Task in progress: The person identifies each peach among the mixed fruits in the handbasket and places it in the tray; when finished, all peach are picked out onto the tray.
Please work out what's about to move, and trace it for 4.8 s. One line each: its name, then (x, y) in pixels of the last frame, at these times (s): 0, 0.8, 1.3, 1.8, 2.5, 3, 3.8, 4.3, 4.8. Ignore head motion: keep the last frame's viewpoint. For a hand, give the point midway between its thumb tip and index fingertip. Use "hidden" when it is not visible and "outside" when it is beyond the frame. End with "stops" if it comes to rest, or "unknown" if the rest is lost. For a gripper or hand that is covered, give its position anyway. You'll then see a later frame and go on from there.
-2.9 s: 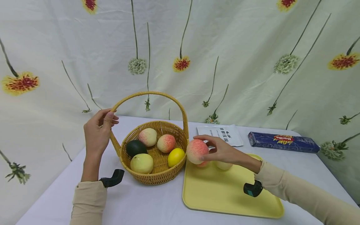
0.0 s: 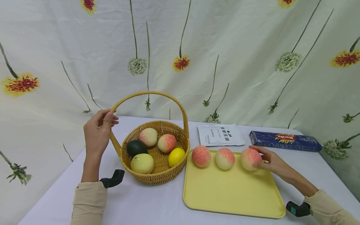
right hand: (244, 154) (243, 157) (243, 155) (239, 145) (202, 131) (174, 138) (158, 135) (155, 132) (154, 132)

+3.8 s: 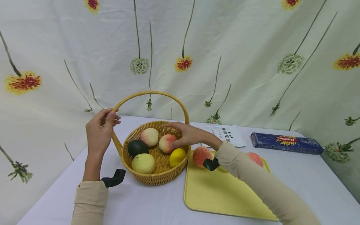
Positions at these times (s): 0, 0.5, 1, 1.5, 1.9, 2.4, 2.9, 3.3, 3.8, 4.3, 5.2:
right hand: (160, 135) (157, 132) (155, 132) (156, 136) (157, 137) (158, 139) (159, 142) (158, 139) (157, 141) (158, 141) (163, 142)

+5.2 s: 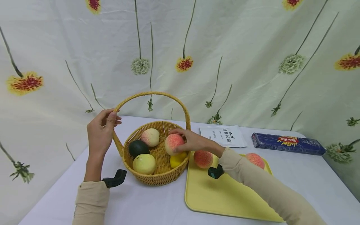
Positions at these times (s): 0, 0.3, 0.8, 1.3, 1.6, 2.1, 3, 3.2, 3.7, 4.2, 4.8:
pink and cream peach: (174, 144) (176, 145) (176, 147) (179, 150) (184, 152) (191, 159) (200, 175) (202, 178) (205, 184) (204, 185) (203, 186)
right hand: (164, 142) (165, 144) (167, 144) (169, 147) (175, 150) (183, 156) (191, 173) (193, 176) (197, 180) (194, 183) (194, 184)

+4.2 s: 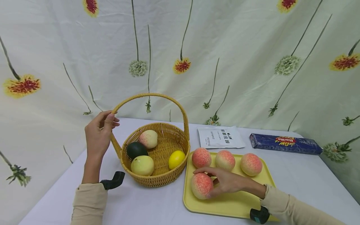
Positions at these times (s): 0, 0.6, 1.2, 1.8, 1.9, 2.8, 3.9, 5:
right hand: (193, 184) (193, 184) (193, 184) (193, 184) (192, 184) (169, 154) (148, 132) (142, 133)

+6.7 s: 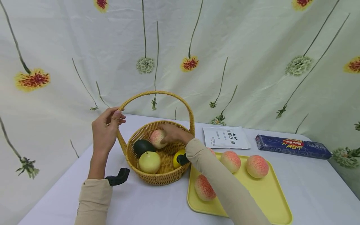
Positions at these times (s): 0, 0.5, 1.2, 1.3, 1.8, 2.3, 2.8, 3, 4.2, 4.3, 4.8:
pink and cream peach: (159, 139) (160, 140) (159, 138) (159, 137) (159, 136) (164, 139) (166, 143) (168, 146) (178, 153) (180, 153) (189, 155)
right hand: (152, 134) (152, 137) (150, 135) (150, 134) (151, 133) (157, 137) (160, 140) (161, 143) (172, 150) (174, 149) (183, 152)

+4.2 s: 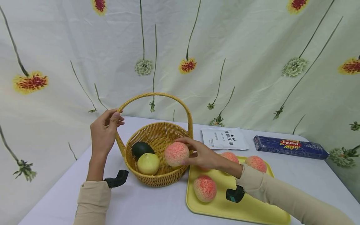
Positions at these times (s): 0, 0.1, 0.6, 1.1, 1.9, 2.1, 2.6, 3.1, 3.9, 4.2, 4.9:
pink and cream peach: (177, 154) (178, 154) (188, 156) (198, 159) (221, 162) (223, 164) (228, 173) (232, 180) (235, 189) stops
right hand: (171, 151) (172, 151) (182, 153) (193, 156) (216, 159) (219, 162) (223, 169) (228, 175) (230, 184) stops

